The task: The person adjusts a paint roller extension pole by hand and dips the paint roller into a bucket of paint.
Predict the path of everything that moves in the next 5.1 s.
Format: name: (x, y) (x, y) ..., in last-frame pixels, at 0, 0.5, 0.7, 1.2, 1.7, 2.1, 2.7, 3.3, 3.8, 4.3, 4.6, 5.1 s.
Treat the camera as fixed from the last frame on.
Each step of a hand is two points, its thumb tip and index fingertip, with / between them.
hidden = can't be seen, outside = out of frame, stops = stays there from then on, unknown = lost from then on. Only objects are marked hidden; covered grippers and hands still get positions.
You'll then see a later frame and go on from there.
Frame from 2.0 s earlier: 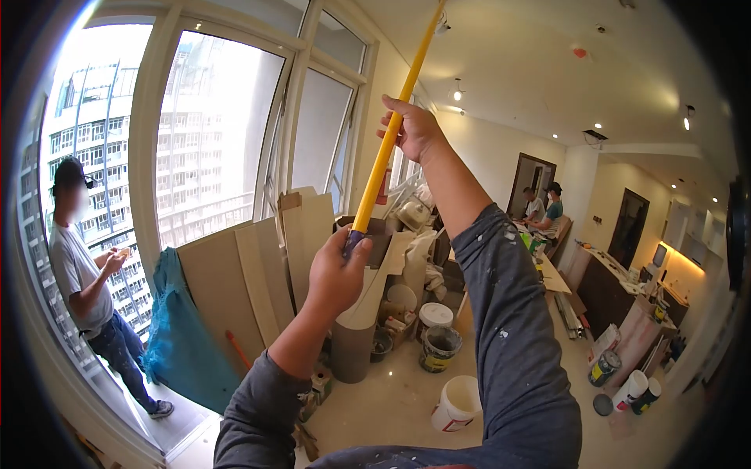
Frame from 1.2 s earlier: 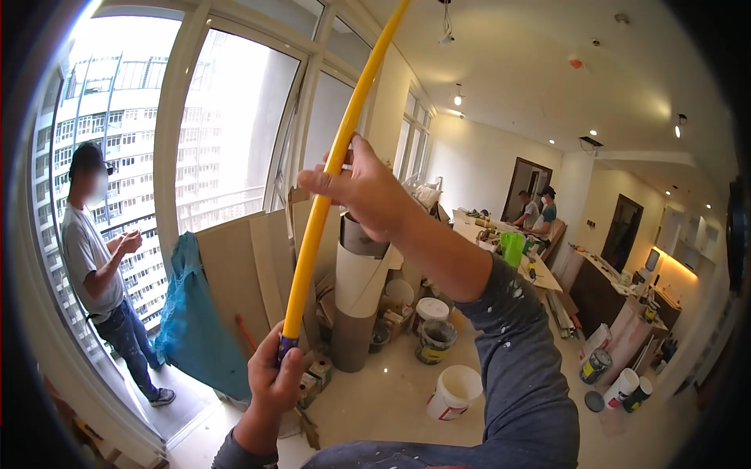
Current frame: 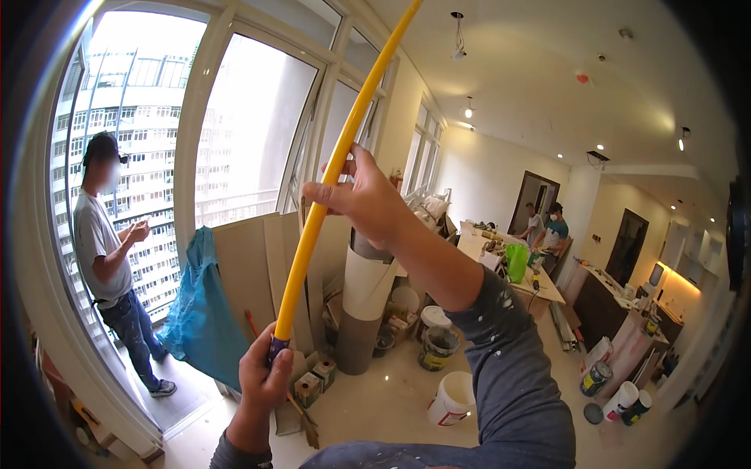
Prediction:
paint roller on yellow extension pole: (337, 162) (347, 159) (360, 144) (390, 139) (394, 152) (373, 158) (369, 353) (395, 463) (405, 457) (385, 462) (384, 442) (430, 375)
left hand: (288, 352)/(281, 325) (300, 313)/(293, 289) (319, 275)/(311, 256) (364, 213)/(356, 207) (365, 233)/(359, 224) (323, 313)/(312, 294) outside outside outside outside outside (336, 370)/(335, 357)
right hand: (308, 185)/(331, 158) (335, 140)/(351, 131) (352, 122)/(363, 121) (388, 113)/(391, 115) (388, 137)/(392, 133) (370, 155)/(369, 149) (417, 270)/(417, 276) (413, 433)/(415, 435) (417, 430)/(419, 432) (408, 428)/(408, 430) (403, 430)/(407, 432) (433, 382)/(434, 383)

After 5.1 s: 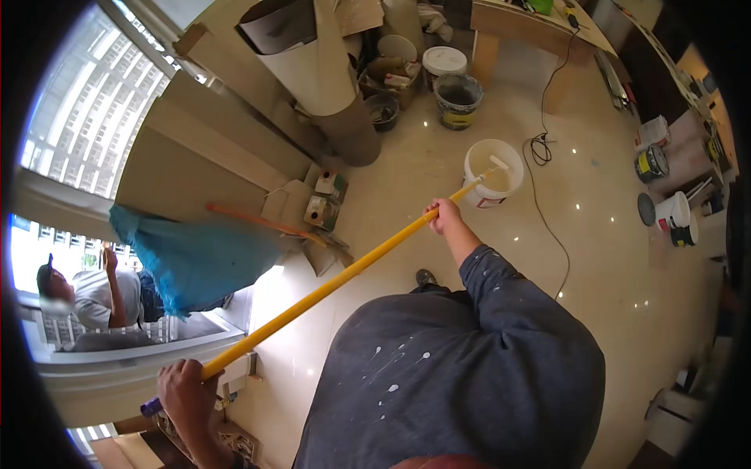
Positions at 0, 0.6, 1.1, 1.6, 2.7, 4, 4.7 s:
paint roller on yellow extension pole: (397, 239) (411, 169) (414, 169) (408, 183) (351, 297) (350, 387) (345, 384)
left hand: (216, 374)/(198, 377) (294, 157)/(290, 155) (292, 171)/(283, 158) (223, 239)/(207, 228) (263, 378)/(253, 375) (301, 455)/(297, 451) (296, 452)/(292, 447)
right hand: (434, 198)/(435, 201) (446, 166)/(444, 170) (443, 169)/(441, 171) (429, 179)/(426, 182) (409, 240)/(405, 243) (387, 326)/(385, 332) (382, 323)/(381, 331)

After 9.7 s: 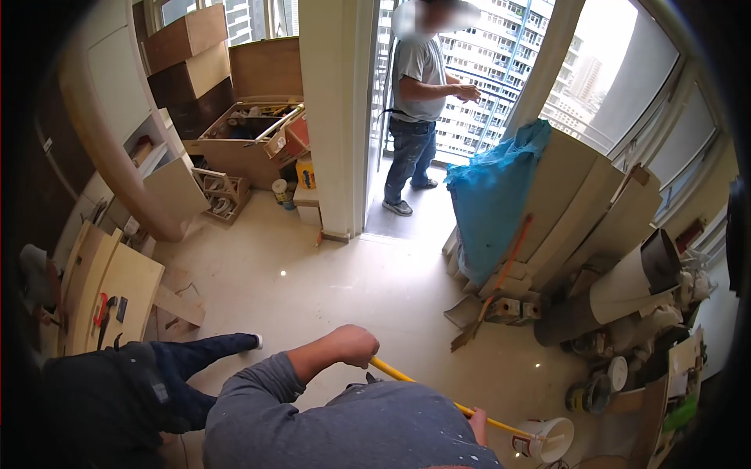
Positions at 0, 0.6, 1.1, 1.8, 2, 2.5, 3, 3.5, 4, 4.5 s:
paint roller on yellow extension pole: (458, 407) (449, 400) (453, 404) (582, 406) (621, 375) hidden hidden hidden hidden hidden
left hand: (362, 365)/(365, 358) (370, 369)/(369, 357) (375, 371)/(373, 358) (389, 359)/(389, 341) (421, 370)/(419, 358) (569, 372)/(578, 344) (671, 350)/(671, 329) (707, 338)/(703, 327) unknown
right hand: (473, 407)/(470, 407) (479, 407)/(477, 408) (481, 411)/(480, 413) (566, 390)/(566, 393) (635, 362)/(639, 365) unknown

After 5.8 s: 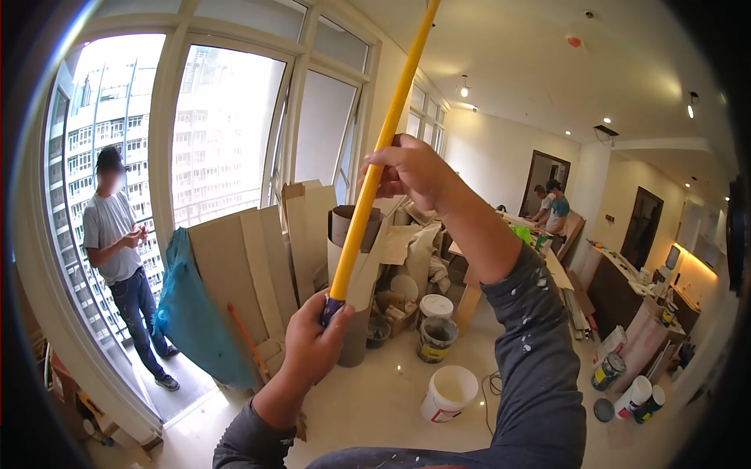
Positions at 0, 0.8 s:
paint roller on yellow extension pole: (384, 143) (427, 137)
left hand: (350, 310)/(342, 301) (419, 194)/(409, 205)
right hand: (371, 153)/(374, 155) (428, 114)/(425, 116)

